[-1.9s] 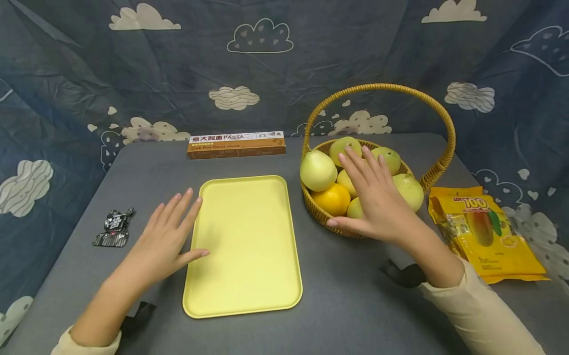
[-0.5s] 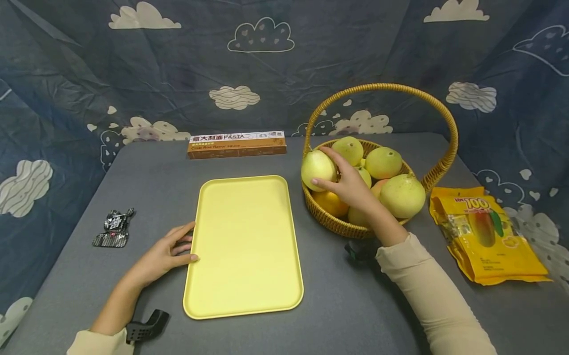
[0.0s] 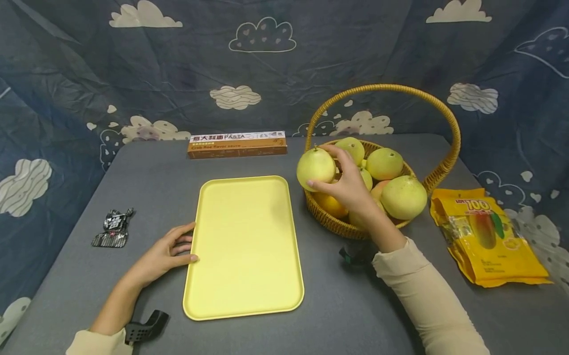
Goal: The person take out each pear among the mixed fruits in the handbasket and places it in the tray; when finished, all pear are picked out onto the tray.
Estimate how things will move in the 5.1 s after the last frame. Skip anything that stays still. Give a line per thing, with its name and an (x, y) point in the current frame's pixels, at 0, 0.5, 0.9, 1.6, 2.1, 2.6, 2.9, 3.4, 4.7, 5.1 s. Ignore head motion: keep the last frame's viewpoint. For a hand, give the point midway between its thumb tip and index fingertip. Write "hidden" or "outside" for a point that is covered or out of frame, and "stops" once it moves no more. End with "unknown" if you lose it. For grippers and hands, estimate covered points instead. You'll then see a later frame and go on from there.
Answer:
green pear: (316, 170) (246, 179) (232, 190) stops
green pear: (404, 197) (404, 197) (404, 197) (404, 197) (404, 197) (404, 197) (404, 197) (403, 197) (404, 196) (357, 182)
right hand: (321, 164) (255, 176) (240, 187) (237, 182) (251, 179) (344, 184) (394, 182) (407, 188) (409, 191) (367, 181)

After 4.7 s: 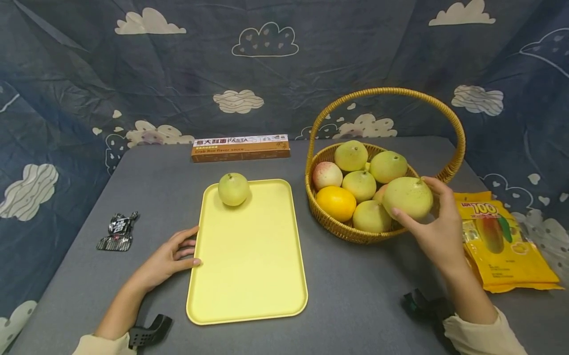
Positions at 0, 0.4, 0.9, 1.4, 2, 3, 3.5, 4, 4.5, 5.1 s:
green pear: (408, 199) (360, 185) (272, 180) (264, 186) stops
right hand: (413, 195) (370, 184) (280, 176) (271, 183) (271, 182) (327, 177) (387, 160) (395, 161) stops

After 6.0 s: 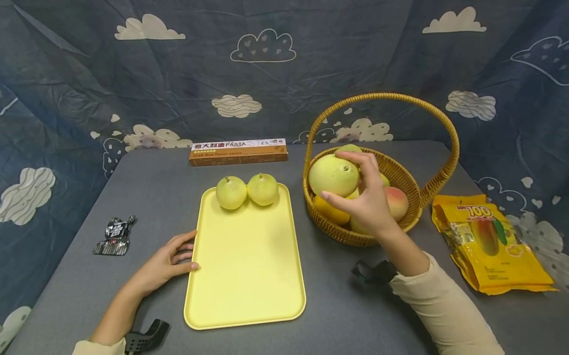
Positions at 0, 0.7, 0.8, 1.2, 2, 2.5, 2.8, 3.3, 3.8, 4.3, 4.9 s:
green pear: (333, 177) (243, 215) (241, 219) (238, 223) stops
right hand: (336, 174) (246, 211) (244, 215) (241, 219) (245, 213) (302, 189) (334, 161) (352, 144) (353, 152) (352, 154) (355, 149)

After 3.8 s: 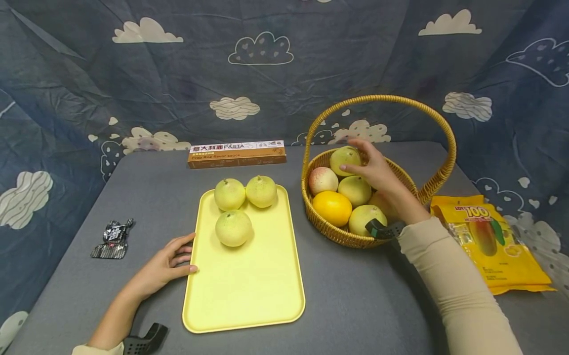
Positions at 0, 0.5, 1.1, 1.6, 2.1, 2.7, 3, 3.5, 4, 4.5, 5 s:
green pear: (346, 162) (345, 162) (350, 158) (347, 161) (305, 191) (272, 222) stops
right hand: (351, 153) (350, 155) (353, 150) (352, 152) (311, 185) (276, 216) (273, 217) (273, 217) (312, 202) (371, 207) (375, 210)

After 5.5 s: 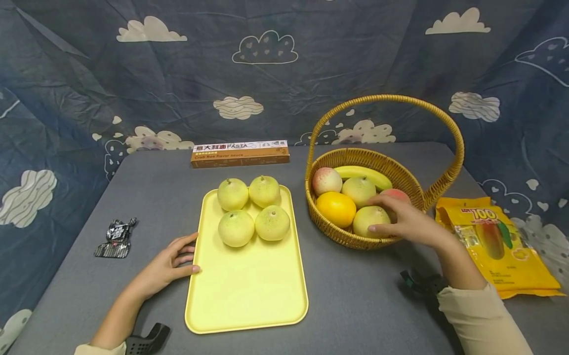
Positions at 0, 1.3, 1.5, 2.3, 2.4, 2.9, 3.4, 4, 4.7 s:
green pear: (372, 222) (354, 214) (329, 228) (253, 272) (249, 273) (235, 275) stops
right hand: (374, 215) (355, 211) (331, 225) (253, 268) (249, 269) (234, 270) (253, 250) (350, 183) (373, 176)

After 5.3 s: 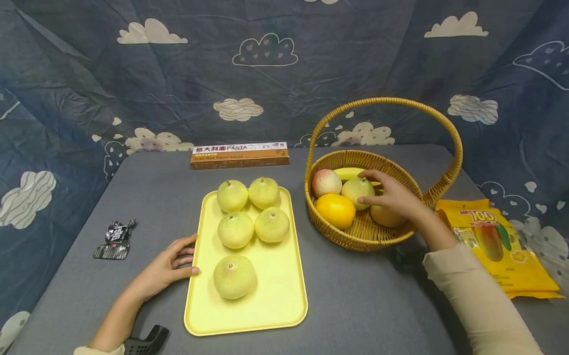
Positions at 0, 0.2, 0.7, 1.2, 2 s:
green pear: (357, 193) (357, 193) (357, 193) (364, 184) (304, 251)
right hand: (366, 187) (365, 188) (363, 190) (370, 181) (310, 249)

